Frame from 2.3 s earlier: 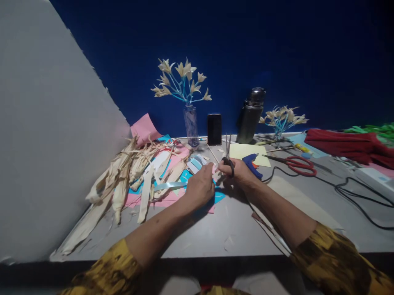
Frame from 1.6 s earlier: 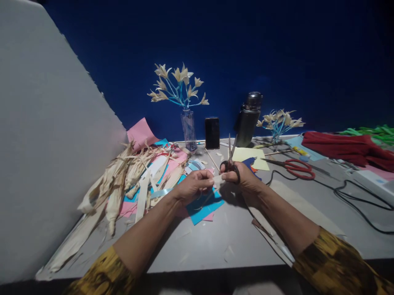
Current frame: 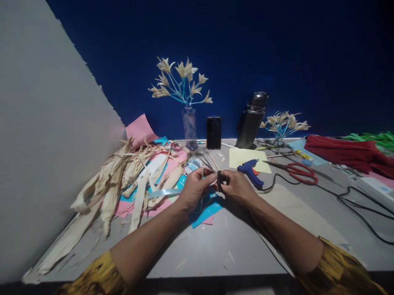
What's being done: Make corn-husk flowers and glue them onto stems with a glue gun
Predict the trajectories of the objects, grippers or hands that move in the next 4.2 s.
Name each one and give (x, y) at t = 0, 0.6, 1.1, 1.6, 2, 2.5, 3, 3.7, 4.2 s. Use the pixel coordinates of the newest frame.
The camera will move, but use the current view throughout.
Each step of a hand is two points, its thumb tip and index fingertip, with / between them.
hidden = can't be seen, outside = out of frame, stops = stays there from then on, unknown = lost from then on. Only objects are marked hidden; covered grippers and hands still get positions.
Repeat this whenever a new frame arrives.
black-handled scissors: (217, 175) (212, 176) (214, 180) (214, 183) (217, 190) (218, 191) stops
pale corn-husk piece: (203, 176) (201, 175) (202, 177) (200, 175) (203, 191) (209, 191) (216, 180) (219, 182) (217, 190)
left hand: (218, 174)/(213, 174) (218, 175)/(214, 178) (218, 176)/(216, 182) (215, 175)/(212, 175) (212, 184)/(219, 181) (216, 178)/(224, 196) (220, 181)/(215, 186) (222, 188)/(212, 188) (221, 194)/(213, 193)
right hand: (213, 185)/(220, 186) (213, 189)/(220, 190) (212, 193)/(219, 192) (217, 186)/(220, 188) (222, 186)/(223, 189) (218, 176)/(219, 181) (219, 173)/(219, 179) (222, 176)/(219, 182) (216, 190)/(224, 186)

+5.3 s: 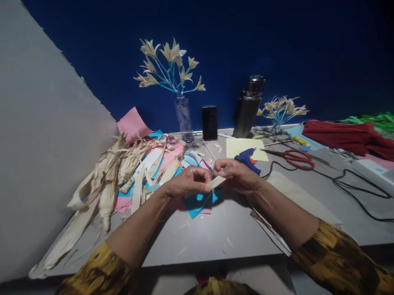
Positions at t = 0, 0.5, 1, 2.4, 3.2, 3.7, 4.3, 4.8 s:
black-handled scissors: (215, 184) (215, 184) (215, 184) (214, 178) (217, 174) (216, 166) (211, 168) (209, 176)
pale corn-husk piece: (215, 183) (214, 184) (214, 177) (206, 163) (202, 155) (190, 147) (196, 153) (192, 159)
left hand: (214, 191)/(208, 188) (215, 191)/(208, 188) (215, 184)/(208, 183) (208, 166)/(201, 172) (203, 163)/(197, 163) (192, 155)/(188, 159) (195, 158)/(193, 161) (196, 158)/(193, 161)
right hand: (219, 175)/(219, 172) (218, 179)/(218, 177) (212, 180)/(214, 173) (216, 175)/(222, 174) (223, 180)/(228, 183) (214, 177)/(221, 174) (211, 178)/(221, 179) (213, 185)/(225, 184)

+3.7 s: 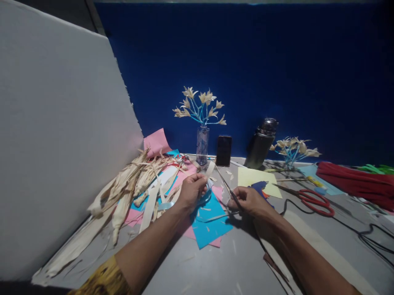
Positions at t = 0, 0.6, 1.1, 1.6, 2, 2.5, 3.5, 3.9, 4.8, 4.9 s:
black-handled scissors: (231, 193) (226, 195) (223, 203) (232, 187) (226, 192) (221, 197) (222, 199) (226, 196) (225, 203) (225, 203)
pale corn-husk piece: (209, 170) (213, 177) (209, 182) (213, 179) (212, 180) (211, 179) (209, 178) (208, 178) (206, 181) (206, 180)
left hand: (210, 178)/(205, 181) (212, 182)/(210, 184) (213, 182)/(209, 185) (217, 184)/(209, 185) (219, 182)/(211, 183) (217, 181)/(209, 183) (210, 182)/(207, 185) (213, 184)/(208, 184) (211, 188)/(206, 188) (211, 188)/(207, 188)
right hand: (227, 205)/(234, 203) (224, 205)/(235, 208) (225, 213)/(238, 215) (229, 197)/(224, 196) (225, 198)/(221, 209) (218, 206)/(226, 215) (217, 209)/(228, 220) (225, 205)/(230, 217) (227, 218)/(234, 223) (226, 218)/(236, 223)

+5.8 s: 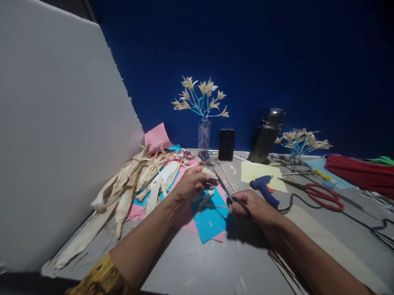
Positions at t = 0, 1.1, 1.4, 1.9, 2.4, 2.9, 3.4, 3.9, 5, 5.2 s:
black-handled scissors: (228, 194) (228, 196) (228, 197) (227, 197) (228, 196) (241, 180) (246, 180) (243, 181) (254, 176) (251, 179)
pale corn-husk piece: (208, 172) (208, 172) (207, 172) (207, 173) (208, 173) (217, 179) (231, 194) (231, 196) (235, 190) (231, 190)
left hand: (212, 178)/(210, 177) (211, 176)/(204, 175) (210, 176)/(205, 177) (212, 178)/(208, 180) (213, 179)/(207, 178) (221, 181)/(215, 183) (231, 191)/(225, 194) (233, 190)/(228, 196) (227, 185)/(224, 192) (236, 192)/(233, 192)
right hand: (228, 210)/(235, 216) (228, 211)/(238, 218) (228, 213)/(240, 217) (227, 213)/(240, 216) (226, 211)/(239, 220) (228, 192)/(229, 188) (232, 192)/(236, 187) (229, 191)/(233, 186) (240, 187)/(241, 185) (235, 188)/(239, 186)

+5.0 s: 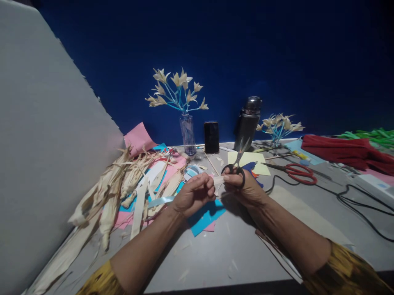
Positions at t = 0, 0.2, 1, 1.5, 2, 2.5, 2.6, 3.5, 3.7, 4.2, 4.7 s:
black-handled scissors: (236, 166) (234, 169) (212, 187) (213, 186) (217, 181) (225, 174) (229, 172) (215, 191) stops
pale corn-husk piece: (219, 182) (215, 182) (198, 174) (199, 174) (200, 171) (212, 189) (214, 188) (195, 173) (195, 173) (194, 170) (194, 170)
left hand: (210, 178)/(209, 186) (219, 184)/(218, 184) (203, 173)/(197, 177) (204, 174)/(199, 178) (202, 177)/(199, 175) (214, 192)/(210, 193) (215, 191)/(211, 190) (200, 177)/(196, 178) (199, 178)/(196, 179) (196, 172)/(195, 173) (200, 174)/(195, 173)
right hand: (223, 179)/(225, 176) (219, 180)/(223, 177) (208, 198)/(220, 205) (208, 196)/(221, 208) (212, 190)/(220, 201) (215, 191)/(218, 185) (216, 188)/(219, 183) (212, 206)/(226, 208) (213, 208)/(227, 208) (214, 202)/(226, 209) (213, 203)/(226, 210)

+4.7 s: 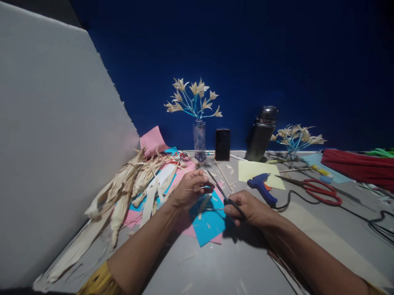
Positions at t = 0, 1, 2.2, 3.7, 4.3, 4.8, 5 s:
black-handled scissors: (225, 197) (245, 179) (243, 179) (248, 176) (241, 181) (242, 180) (234, 188)
pale corn-husk piece: (205, 175) (226, 193) (226, 191) (230, 190) (227, 193) (227, 193) (216, 173)
left hand: (211, 180)/(206, 178) (223, 189)/(221, 191) (226, 188)/(222, 192) (230, 192)/(228, 190) (230, 189)/(225, 192) (228, 188)/(224, 192) (224, 176)/(217, 177)
right hand: (222, 212)/(236, 221) (231, 193)/(232, 191) (227, 191)/(230, 188) (232, 185)/(235, 185) (226, 189)/(232, 187) (226, 190)/(231, 187) (222, 199)/(226, 195)

